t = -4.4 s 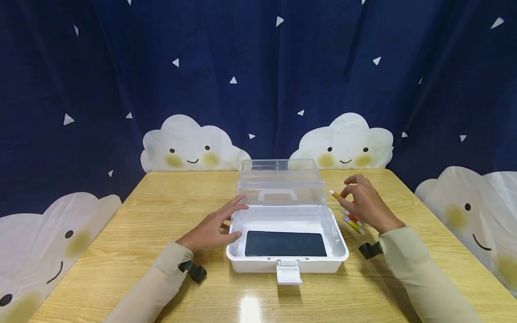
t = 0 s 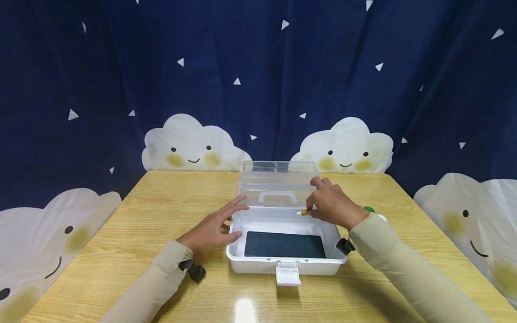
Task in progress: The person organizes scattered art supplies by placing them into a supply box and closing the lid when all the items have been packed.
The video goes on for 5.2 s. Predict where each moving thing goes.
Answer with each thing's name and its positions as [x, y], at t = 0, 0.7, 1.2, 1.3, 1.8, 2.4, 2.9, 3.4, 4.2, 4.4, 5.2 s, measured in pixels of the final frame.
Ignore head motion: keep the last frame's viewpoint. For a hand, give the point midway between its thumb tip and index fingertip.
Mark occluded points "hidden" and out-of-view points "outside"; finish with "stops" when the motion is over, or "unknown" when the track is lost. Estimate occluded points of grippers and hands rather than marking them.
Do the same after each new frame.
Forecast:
right hand: [311, 214] [309, 213] [309, 213] [309, 213] [308, 212] [313, 211] [316, 209] [324, 209] [341, 206] [343, 206] [350, 211]

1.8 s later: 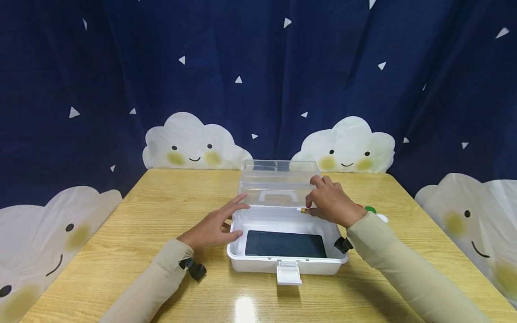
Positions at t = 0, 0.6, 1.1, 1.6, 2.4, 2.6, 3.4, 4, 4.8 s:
right hand: [309, 212] [314, 211] [317, 208] [325, 208] [342, 205] [345, 206] [351, 210] [353, 213] [356, 215]

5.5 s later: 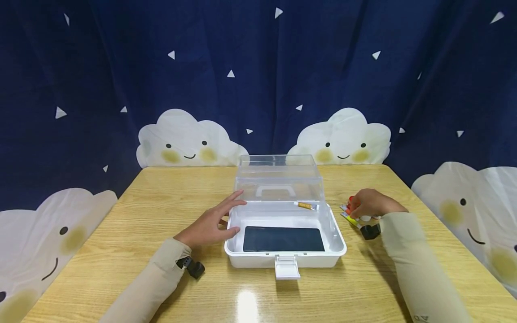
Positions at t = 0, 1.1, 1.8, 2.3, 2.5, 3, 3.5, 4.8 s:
yellow paint tube: [351, 220] [348, 218] [347, 217] [348, 215] [348, 213] [348, 208] [347, 201] [335, 195]
right hand: [354, 216] [355, 218] [356, 218] [359, 212] [360, 212] [356, 210] [352, 206] [339, 198]

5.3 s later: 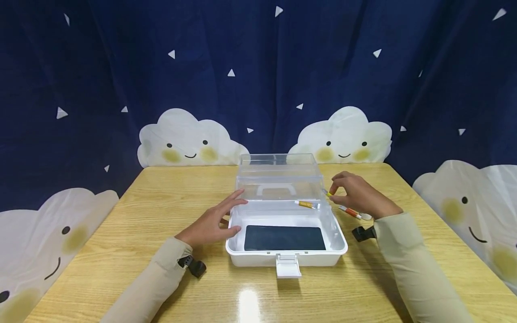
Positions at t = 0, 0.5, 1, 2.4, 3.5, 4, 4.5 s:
yellow paint tube: [330, 195] [326, 197] [320, 200] [311, 200] stops

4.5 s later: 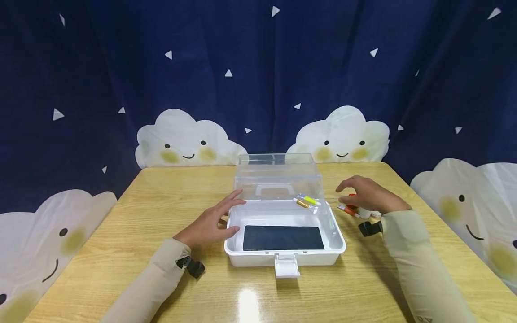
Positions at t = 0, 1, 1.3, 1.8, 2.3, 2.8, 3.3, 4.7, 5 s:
right hand: [340, 197] [343, 200] [345, 201] [347, 204] [349, 206] [351, 209] stops

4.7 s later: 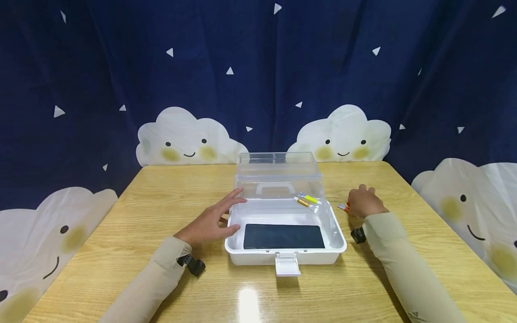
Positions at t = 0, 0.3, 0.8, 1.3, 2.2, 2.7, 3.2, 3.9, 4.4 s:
orange paint tube: [347, 209] [347, 209] [347, 207] [347, 200] [343, 189] [340, 185] [336, 183] [328, 185] [325, 189]
right hand: [354, 208] [354, 209] [358, 207] [356, 204] [348, 193] [347, 190] [342, 187] [332, 191] [329, 195]

